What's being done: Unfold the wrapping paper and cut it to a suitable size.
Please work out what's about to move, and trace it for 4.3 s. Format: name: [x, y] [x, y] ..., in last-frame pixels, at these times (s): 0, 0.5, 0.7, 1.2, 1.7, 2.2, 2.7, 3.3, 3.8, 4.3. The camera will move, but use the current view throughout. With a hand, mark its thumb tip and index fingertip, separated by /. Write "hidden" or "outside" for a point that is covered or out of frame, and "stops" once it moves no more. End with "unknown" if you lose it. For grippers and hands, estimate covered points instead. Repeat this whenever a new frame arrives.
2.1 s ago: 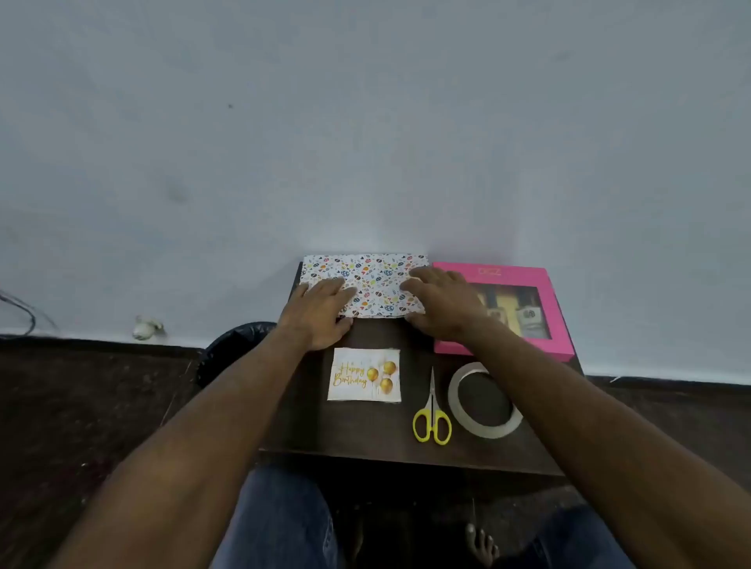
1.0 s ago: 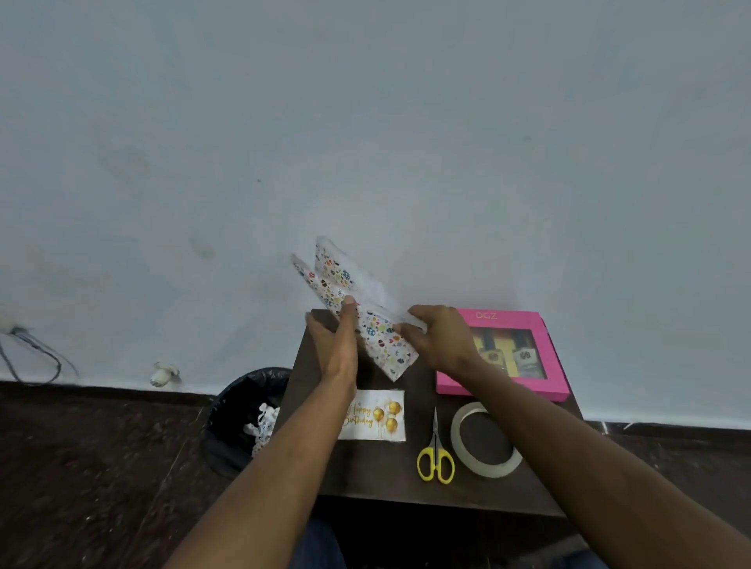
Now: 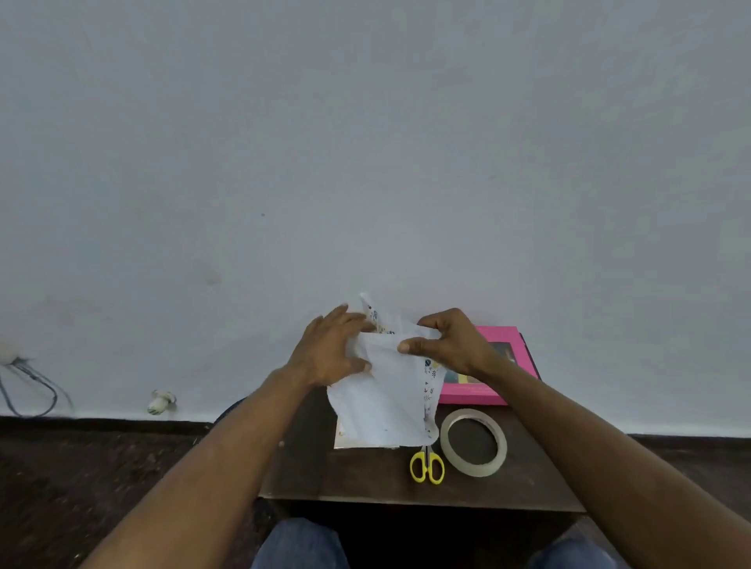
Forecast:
patterned wrapping paper with white back: [386, 381] [399, 372] [391, 351] [382, 376] [392, 394] [391, 391] [383, 410] [370, 409] [373, 406] [391, 384]
left hand: [367, 362]/[370, 324] [353, 338]/[339, 351] [327, 315]/[325, 321] [277, 364]/[282, 369] [312, 391]/[293, 362] [387, 411]/[375, 383] [382, 454]/[379, 412] [431, 452]/[420, 402] [442, 393]/[435, 335] [428, 315]/[422, 310]
right hand: [398, 344]/[413, 348] [459, 317]/[470, 340] [485, 325]/[489, 338] [492, 366]/[515, 335] [511, 371]/[529, 343] [505, 387]/[511, 380] [502, 394]/[505, 398] [489, 403]/[486, 391] [477, 364]/[463, 368] [466, 390]/[463, 380]

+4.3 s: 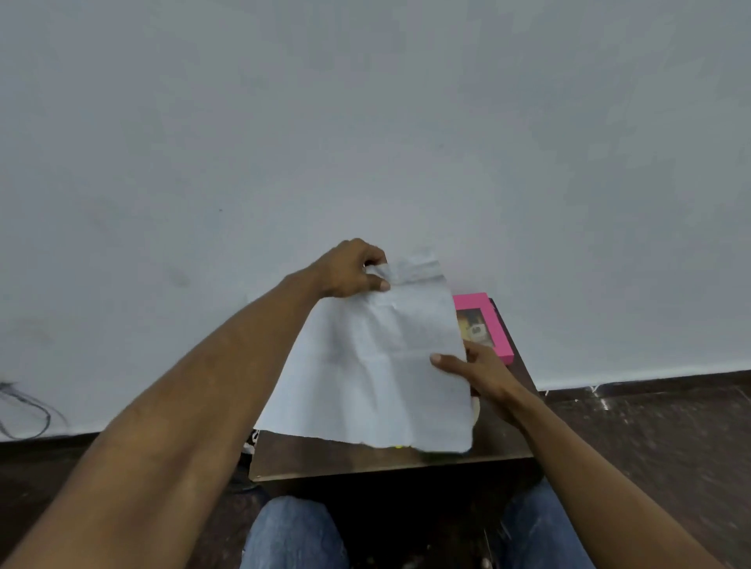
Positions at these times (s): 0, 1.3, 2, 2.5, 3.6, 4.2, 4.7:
patterned wrapping paper with white back: [358, 358] [320, 373] [313, 400] [303, 400] [285, 397] [281, 397] [285, 390]
Happy Birthday card: hidden hidden hidden hidden hidden [366, 458] [464, 378]
left hand: [388, 288]/[381, 284] [264, 307]/[226, 259] [376, 414]/[365, 380] [409, 486]/[398, 417] [361, 416]/[358, 390] [354, 408]/[350, 386] [366, 415]/[368, 398]
right hand: [428, 354]/[428, 346] [381, 380]/[379, 376] [415, 439]/[412, 416] [416, 423]/[418, 419] [366, 429]/[367, 395] [391, 464]/[394, 459] [513, 395]/[496, 377]

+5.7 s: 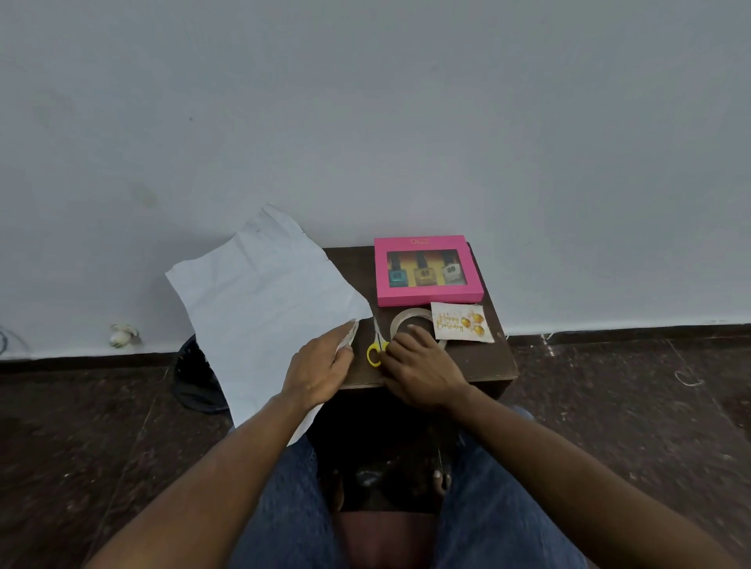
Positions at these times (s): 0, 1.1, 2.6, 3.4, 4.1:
patterned wrapping paper with white back: [268, 314] [264, 326] [261, 334] stops
yellow-handled scissors: [379, 345] [393, 369] [415, 405] [411, 402] [408, 398]
left hand: [345, 343]/[349, 321] [374, 397]/[370, 349] [387, 386]/[377, 363] stops
right hand: [383, 376]/[390, 359] [392, 381]/[408, 385] [408, 408]/[429, 435] [403, 404]/[421, 431] [400, 398]/[419, 427]

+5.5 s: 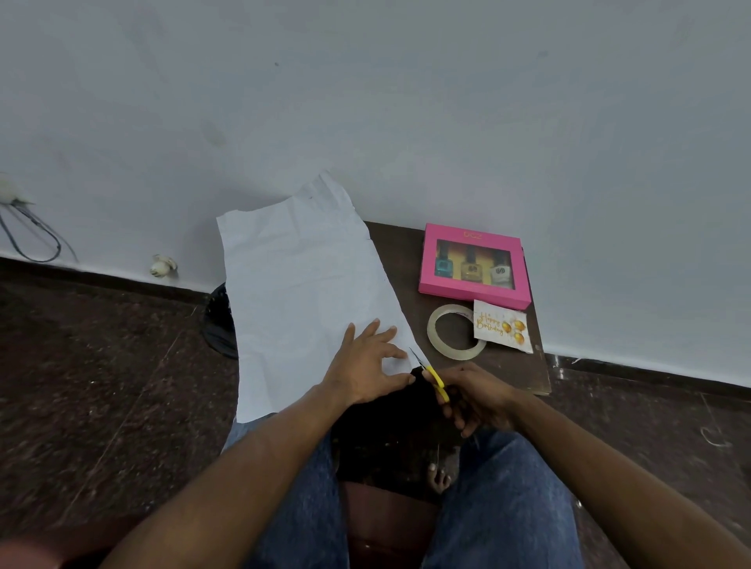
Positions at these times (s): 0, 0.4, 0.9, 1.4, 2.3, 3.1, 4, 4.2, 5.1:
yellow-handled scissors: [432, 374] [429, 373] [427, 373] [426, 374] [423, 367] [421, 368] [416, 363] [416, 362] [414, 356]
right hand: [423, 371]/[437, 402] [419, 367]/[432, 400] [418, 370]/[430, 399] [418, 372]/[431, 399] [412, 362]/[427, 391] [411, 364]/[425, 391] [406, 358]/[421, 386] [407, 359]/[421, 386] [403, 351]/[419, 379]

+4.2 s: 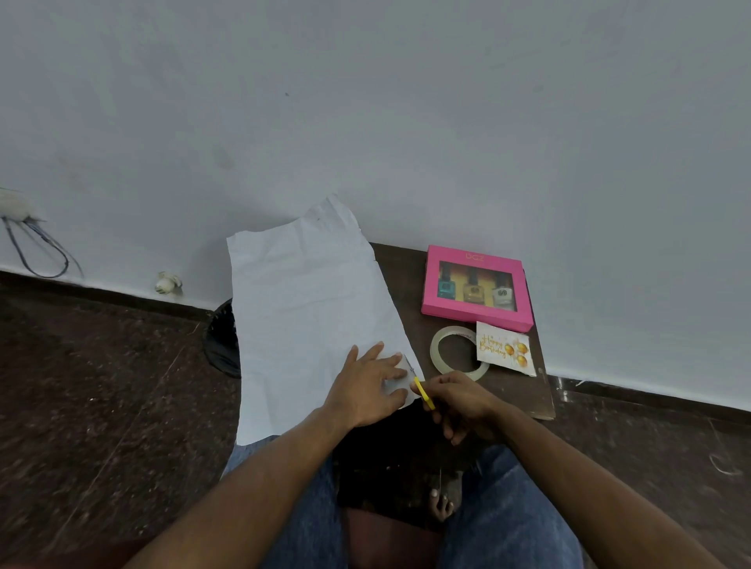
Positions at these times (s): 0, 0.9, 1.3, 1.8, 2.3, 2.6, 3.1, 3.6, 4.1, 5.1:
yellow-handled scissors: [419, 385] [417, 378] [416, 378] [415, 378] [414, 379] [412, 376] [411, 373] [411, 370] [409, 366] [406, 358]
left hand: [409, 385]/[408, 366] [408, 386]/[409, 368] [409, 386]/[409, 368] [409, 388]/[408, 369] [409, 387]/[410, 369] [408, 389]/[410, 371] [393, 365]/[392, 342] stops
right hand: [410, 381]/[424, 409] [406, 373]/[422, 402] [406, 374]/[422, 402] [405, 373]/[419, 401] [404, 374]/[417, 401] [405, 370]/[416, 398] [402, 368]/[419, 399] [403, 367]/[422, 392] [400, 363]/[420, 388] [399, 357]/[415, 381]

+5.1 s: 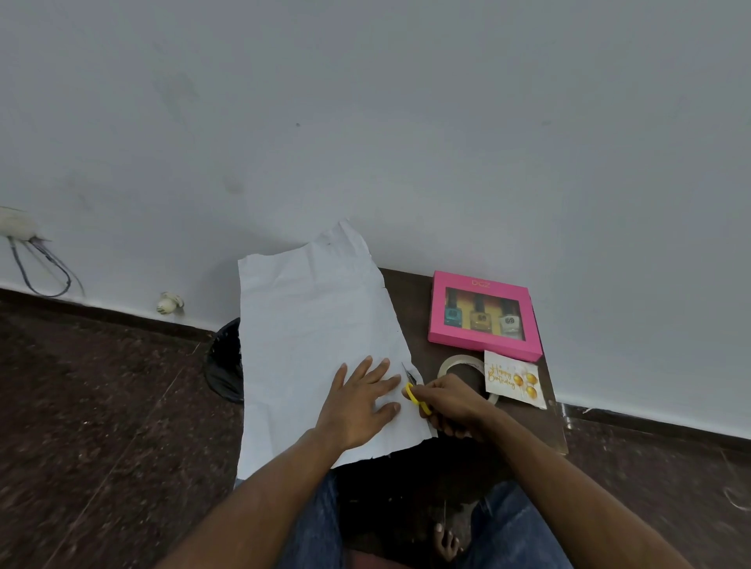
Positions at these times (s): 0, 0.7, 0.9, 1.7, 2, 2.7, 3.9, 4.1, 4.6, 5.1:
yellow-handled scissors: [413, 389] [410, 389] [410, 386] [410, 387] [409, 384] [408, 383] [409, 380] stops
left hand: [400, 398]/[398, 370] [399, 398]/[399, 370] [399, 399]/[399, 372] [398, 402]/[398, 375] [398, 404]/[398, 377] [398, 405]/[400, 379] [395, 392]/[389, 353] stops
right hand: [406, 388]/[423, 414] [407, 388]/[419, 414] [406, 383]/[419, 411] [406, 385]/[416, 411] [404, 380]/[416, 409] [402, 379]/[415, 406] [401, 377]/[417, 404] stops

